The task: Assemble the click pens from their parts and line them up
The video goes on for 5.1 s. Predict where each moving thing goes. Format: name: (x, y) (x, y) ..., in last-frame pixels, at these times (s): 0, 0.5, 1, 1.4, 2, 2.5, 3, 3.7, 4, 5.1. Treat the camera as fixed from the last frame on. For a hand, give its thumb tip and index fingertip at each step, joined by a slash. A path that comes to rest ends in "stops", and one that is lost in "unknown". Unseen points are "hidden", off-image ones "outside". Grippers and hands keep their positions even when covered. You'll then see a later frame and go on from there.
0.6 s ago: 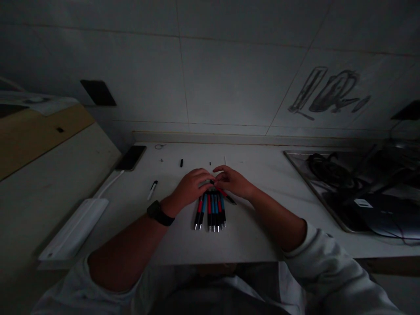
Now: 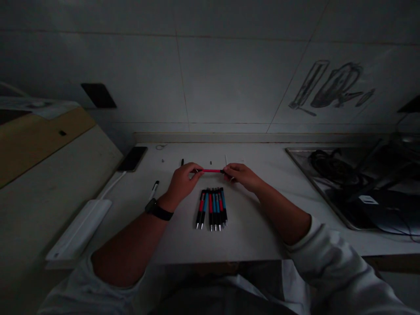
red click pen barrel: (209, 171) (206, 168) (205, 167) (204, 167) (205, 169) (206, 169) (196, 159) (192, 171) (170, 187) (154, 192)
black pen grip section: (224, 171) (221, 168) (221, 168) (220, 169) (220, 170) (225, 172) (232, 169) (234, 173) (236, 169) (229, 172)
white ink refill: hidden hidden hidden hidden hidden hidden (220, 164) (224, 175) (224, 171) (226, 162)
left hand: (202, 172)/(202, 172) (199, 170)/(199, 169) (198, 169)/(198, 169) (198, 168)/(198, 168) (199, 170)/(199, 169) (200, 170)/(200, 169) (189, 161)/(189, 159) (189, 166)/(190, 162) (172, 177)/(174, 175) (160, 182)/(161, 178)
right hand: (222, 169)/(225, 175) (223, 169)/(223, 172) (222, 171)/(223, 171) (223, 171)/(223, 172) (221, 172)/(223, 174) (220, 176)/(220, 171) (226, 168)/(227, 169) (230, 174)/(228, 175) (232, 170)/(230, 171) (225, 167)/(228, 168)

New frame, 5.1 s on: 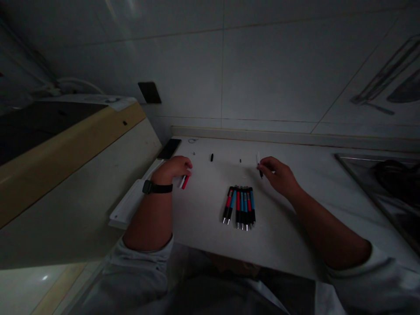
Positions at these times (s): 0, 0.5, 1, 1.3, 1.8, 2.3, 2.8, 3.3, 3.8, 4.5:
black pen grip section: (261, 172) (242, 173) (234, 167) (240, 170) (234, 162) (232, 160) (232, 161) (233, 161) (231, 159) (227, 153)
white ink refill: (259, 161) (256, 164) (264, 163) (257, 165) (280, 150) (263, 157) (260, 160) hidden hidden hidden
left hand: (190, 173)/(191, 170) (239, 180)/(238, 177) (233, 173)/(232, 171) (238, 173)/(235, 170) (235, 168)/(229, 166) (233, 167)/(228, 165) (233, 167)/(228, 165) (233, 168)/(228, 165) (233, 165)/(227, 164) (230, 160)/(226, 162)
right hand: (258, 166)/(259, 167) (253, 168)/(254, 169) (259, 164)/(259, 165) (252, 168)/(252, 168) (273, 153)/(273, 152) (263, 160)/(262, 155) (260, 162)/(259, 159) (259, 164)/(258, 160) (247, 158)/(246, 155) (238, 155)/(238, 155)

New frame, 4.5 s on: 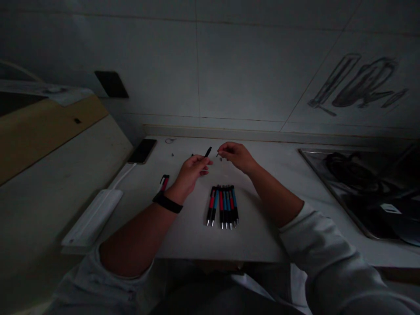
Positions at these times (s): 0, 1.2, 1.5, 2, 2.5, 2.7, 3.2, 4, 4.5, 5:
black pen grip section: (207, 153) (210, 154) (212, 159) (220, 168) (222, 167) (222, 167) (222, 168) (226, 166) (224, 168) (223, 169)
silver pen tip: hidden hidden hidden hidden hidden hidden (218, 168) (184, 145) hidden hidden
left hand: (210, 160)/(207, 162) (210, 160)/(209, 163) (211, 164)/(210, 161) (215, 169)/(215, 168) (216, 169)/(215, 169) (216, 169)/(214, 169) (217, 170)/(215, 169) (182, 147)/(182, 146) (174, 153)/(176, 155) (172, 156)/(175, 156)
right hand: (218, 154)/(218, 154) (217, 148)/(216, 150) (216, 157)/(217, 157) (225, 169)/(226, 169) (228, 168)/(227, 172) (225, 171)/(225, 167) (226, 169)/(225, 173) (231, 169)/(227, 166) (230, 171)/(225, 167) (229, 172)/(224, 168)

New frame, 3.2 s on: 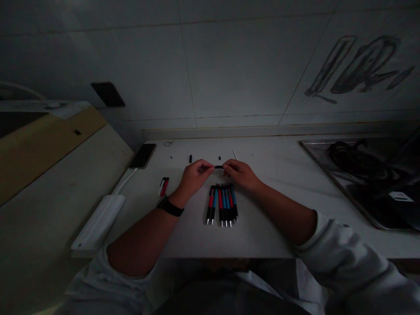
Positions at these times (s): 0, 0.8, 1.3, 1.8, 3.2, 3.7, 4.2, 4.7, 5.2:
silver pen tip: (213, 167) (179, 147) hidden hidden hidden hidden hidden hidden (174, 157)
left hand: (214, 169)/(212, 169) (178, 149)/(179, 148) (173, 156)/(175, 157) (171, 159)/(175, 158) (175, 158)/(177, 159) (173, 157)/(177, 156) (170, 159)/(175, 159) (172, 158)/(177, 156) (214, 174)/(227, 168)

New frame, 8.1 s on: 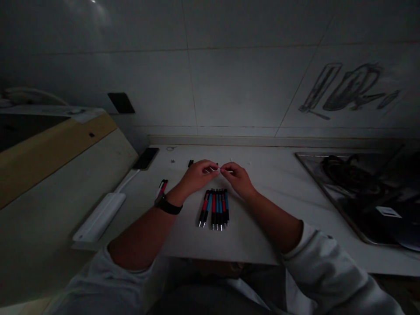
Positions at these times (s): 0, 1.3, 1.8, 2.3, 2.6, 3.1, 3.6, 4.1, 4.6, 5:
small pen spring: (220, 169) (252, 160) (251, 161) (262, 160) (258, 160) (253, 160) (251, 159) (251, 160) (251, 161) hidden
left hand: (218, 172)/(217, 169) (213, 171)/(213, 176) (211, 170)/(213, 176) (207, 166)/(210, 169) (207, 167)/(211, 170) (208, 168)/(212, 173) stops
right hand: (221, 170)/(221, 171) (255, 164)/(253, 160) (254, 165)/(252, 161) (260, 163)/(259, 156) (261, 163)/(258, 161) (259, 162)/(255, 160) (256, 164)/(251, 159) (255, 165)/(252, 159) (256, 164)/(253, 161) (256, 164)/(255, 162)

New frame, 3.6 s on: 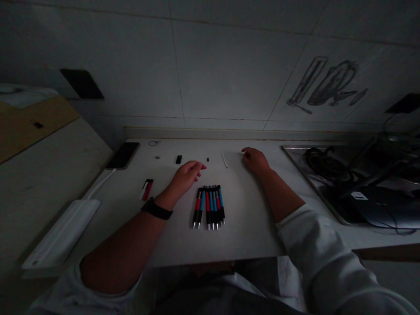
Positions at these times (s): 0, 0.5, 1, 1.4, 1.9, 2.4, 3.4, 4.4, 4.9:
blue click pen: (221, 204) (221, 204) (221, 204) (221, 204) (221, 204) (221, 204) (229, 194) (209, 162) (207, 163)
left hand: (201, 165)/(204, 169) (201, 164)/(205, 170) (202, 165)/(205, 170) (203, 166)/(205, 171) (202, 166)/(206, 171) (201, 164)/(203, 168) (206, 172)/(207, 170) (195, 163)/(195, 161) (194, 164)/(194, 162)
right hand: (246, 157)/(241, 152) (245, 159)/(242, 153) (246, 158)/(243, 155) (246, 158)/(244, 156) (245, 158)/(244, 157) (244, 160)/(244, 160) (224, 186)/(217, 176) (222, 161)/(221, 168) (220, 164)/(220, 166)

